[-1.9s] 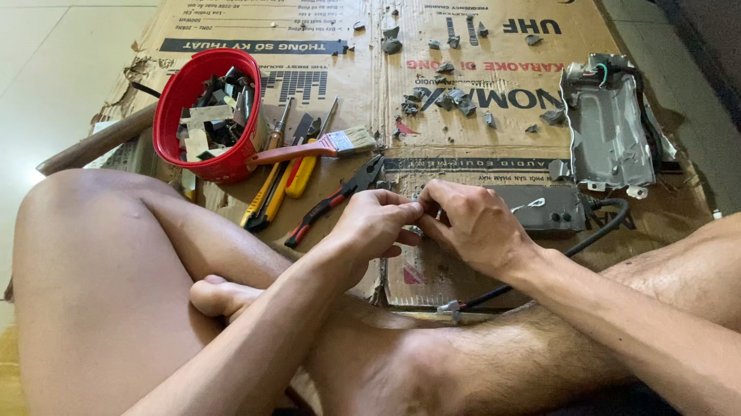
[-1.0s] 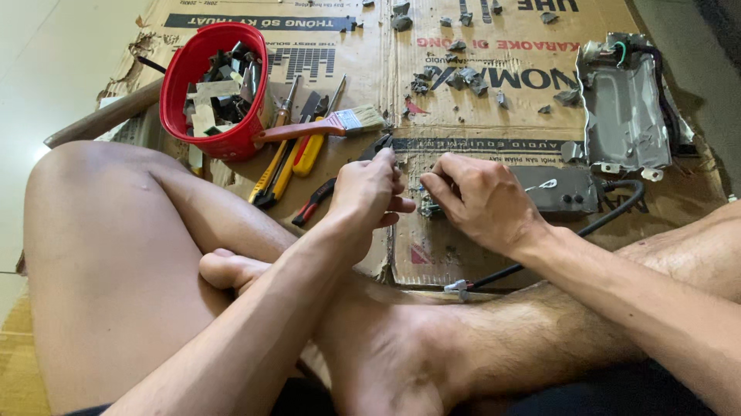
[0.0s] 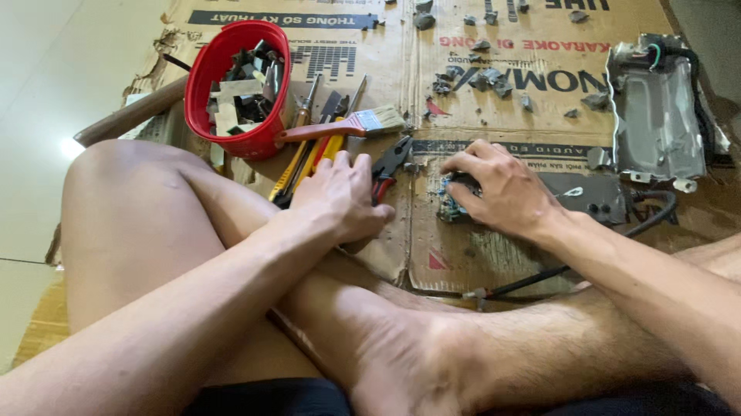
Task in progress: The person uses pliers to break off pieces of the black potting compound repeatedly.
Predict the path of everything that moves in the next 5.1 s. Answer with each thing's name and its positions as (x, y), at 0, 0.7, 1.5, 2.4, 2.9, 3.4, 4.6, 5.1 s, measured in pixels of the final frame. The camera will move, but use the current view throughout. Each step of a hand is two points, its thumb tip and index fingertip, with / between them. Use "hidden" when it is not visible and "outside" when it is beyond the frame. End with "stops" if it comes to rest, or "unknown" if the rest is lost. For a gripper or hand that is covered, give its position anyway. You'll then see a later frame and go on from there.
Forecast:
red and black pliers: (377, 183) (377, 185) (382, 180) (387, 184) (385, 180) (382, 196) (410, 200) (418, 192)
potted circuit board with cable: (533, 199) (533, 201) (534, 197) (537, 199) (536, 201) (537, 204) (545, 204) (550, 205)
left hand: (386, 210)/(364, 179) (383, 192)/(361, 191) (377, 190)/(364, 188) (383, 195)/(370, 186) (376, 190)/(368, 183) (375, 206)/(361, 208) (411, 221)/(388, 203) (418, 200)/(393, 186)
right hand: (449, 185)/(443, 170) (444, 218)/(434, 189) (446, 199)/(442, 182) (441, 184)/(443, 175) (435, 193)/(437, 179) (482, 236)/(494, 175) (469, 217)/(514, 172) (482, 215)/(515, 176)

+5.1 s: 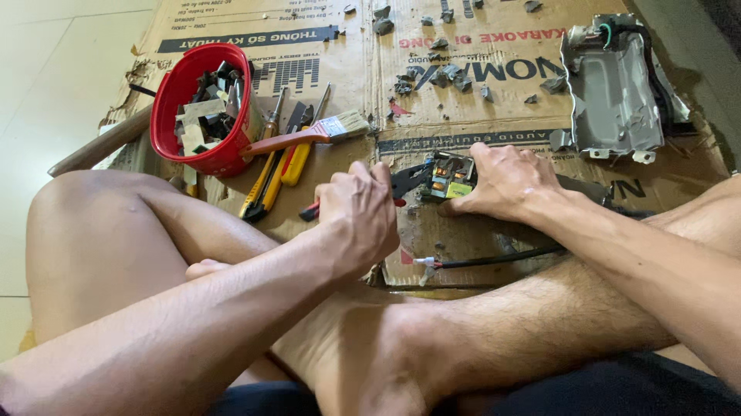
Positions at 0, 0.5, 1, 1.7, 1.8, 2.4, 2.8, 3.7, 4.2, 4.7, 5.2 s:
red and black pliers: (382, 190) (404, 218) (394, 204) (377, 188) (378, 186) (388, 192) (384, 221) (380, 189) (387, 211) (371, 224) (378, 202)
left hand: (385, 197)/(360, 186) (447, 203)/(434, 222) (416, 186)/(409, 199) (369, 198)/(360, 188) (373, 205)/(360, 185) (387, 202)/(373, 202) (408, 224)/(405, 231) (372, 194)/(362, 193) (407, 201)/(405, 199) (393, 222)/(387, 230) (380, 221)/(359, 211)

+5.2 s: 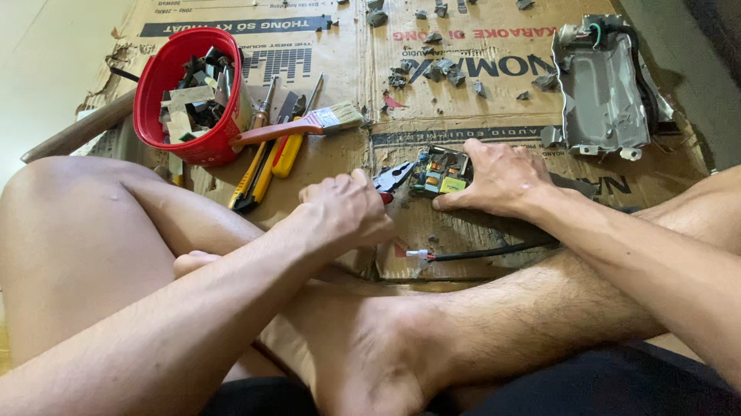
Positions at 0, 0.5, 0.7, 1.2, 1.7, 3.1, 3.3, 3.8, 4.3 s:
red and black pliers: (373, 196) (351, 179) (341, 179) (343, 195) (345, 197) (348, 198) (349, 200) (338, 170) (335, 183)
potted circuit board with cable: (504, 183) (499, 204) stops
left hand: (375, 216)/(353, 206) (345, 203)/(351, 171) (321, 205)/(332, 173) (328, 224)/(339, 192) (338, 220)/(344, 195) (343, 222)/(343, 188) (343, 215)/(343, 188) (334, 190)/(324, 175) (338, 203)/(327, 174)
right hand: (439, 202)/(471, 157) (444, 235)/(441, 175) (435, 234)/(438, 173) (436, 232)/(436, 174) (437, 238)/(440, 181) (437, 233)/(439, 178) (436, 236)/(436, 181) (438, 237)/(435, 180) (401, 207)/(413, 186)

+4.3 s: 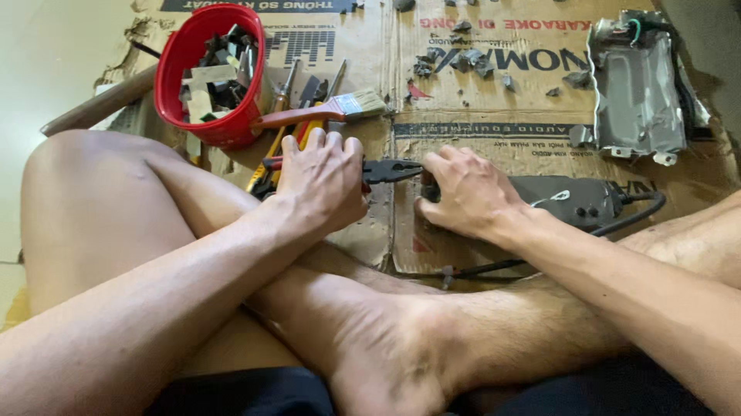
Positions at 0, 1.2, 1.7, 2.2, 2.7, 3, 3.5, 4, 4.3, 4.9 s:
red and black pliers: (353, 171) (354, 179) (381, 180) (393, 169) (397, 173) (397, 190) (412, 205) (396, 192) (403, 175) (399, 200)
potted circuit board with cable: (521, 202) (525, 177) (531, 177) stops
left hand: (355, 191)/(345, 161) (363, 202)/(352, 188) (384, 183)/(369, 186) (416, 179)/(386, 174) (401, 164)/(387, 170) (419, 197)/(413, 194) (442, 193)/(436, 198) (407, 204)/(399, 208) (401, 195)/(385, 193) (428, 200)/(420, 196)
right hand: (419, 199)/(432, 178) (455, 202)/(482, 142) (452, 195)/(486, 153) (457, 195)/(485, 151) (463, 197)/(488, 152) (470, 190)/(487, 148) (456, 194)/(489, 150) (453, 199)/(488, 149) (455, 199)/(486, 147) (469, 190)/(483, 145)

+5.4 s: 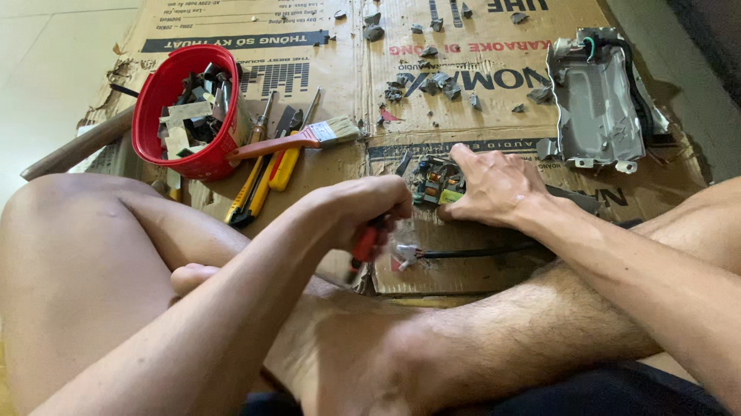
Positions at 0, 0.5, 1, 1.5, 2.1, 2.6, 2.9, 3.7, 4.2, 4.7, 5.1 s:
red and black pliers: (376, 220) (377, 199) (361, 194) (359, 213) (368, 215) (367, 232) (394, 225) (377, 232) (389, 239) (322, 172) (311, 171)
left hand: (405, 215)/(395, 213) (383, 217)/(375, 228) (368, 194)/(353, 192) (398, 216)/(390, 210) (396, 230)/(373, 228) (399, 226)/(388, 218) (429, 199)/(415, 202) (418, 203)/(415, 208) (428, 241)/(426, 244) (349, 175)/(328, 152) (368, 156)/(385, 182)
right hand: (436, 214)/(456, 162) (430, 217)/(457, 165) (439, 215)/(456, 164) (432, 217)/(455, 166) (425, 224)/(460, 172) (444, 214)/(457, 165) (449, 210)/(462, 165) (427, 173)/(440, 149) (437, 170)/(428, 167) (432, 176)/(426, 177) (374, 190)/(373, 188)

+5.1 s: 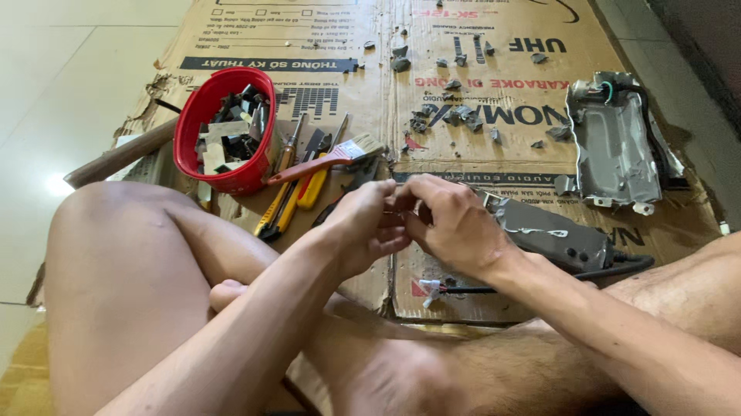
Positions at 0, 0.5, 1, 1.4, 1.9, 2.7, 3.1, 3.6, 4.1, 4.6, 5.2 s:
potted circuit board with cable: (527, 228) (514, 219) (522, 230) stops
paintbrush with orange handle: (331, 158) (331, 158) (331, 158) (335, 157) (301, 129) (358, 155) stops
screwdriver with amber handle: (291, 147) (291, 147) (291, 147) (291, 147) (291, 147) (291, 147) (287, 142) (341, 172) (408, 210) (411, 209) (415, 194)
yellow and black utility knife: (276, 208) (276, 208) (276, 208) (276, 208) (276, 208) (276, 208) (297, 195) (316, 182) (295, 210) (295, 210) hidden
left hand: (394, 179)/(409, 204) (250, 87)/(246, 91) (380, 232)/(362, 202) (349, 180)/(336, 167) (295, 155)/(287, 135) (330, 188)/(328, 179) (321, 166)/(298, 152) (318, 182)/(289, 184) (410, 215)/(413, 221) (412, 196)/(413, 199) (408, 186)/(400, 199)
right hand: (399, 213)/(398, 210) (451, 210)/(469, 175) (444, 242)/(456, 194) (437, 216)/(452, 199) (429, 238)/(456, 198) (429, 239)/(455, 196) (428, 239)/(455, 197) (427, 241)/(455, 195) (437, 250)/(460, 203) (432, 253)/(456, 201) (426, 252)/(458, 206)

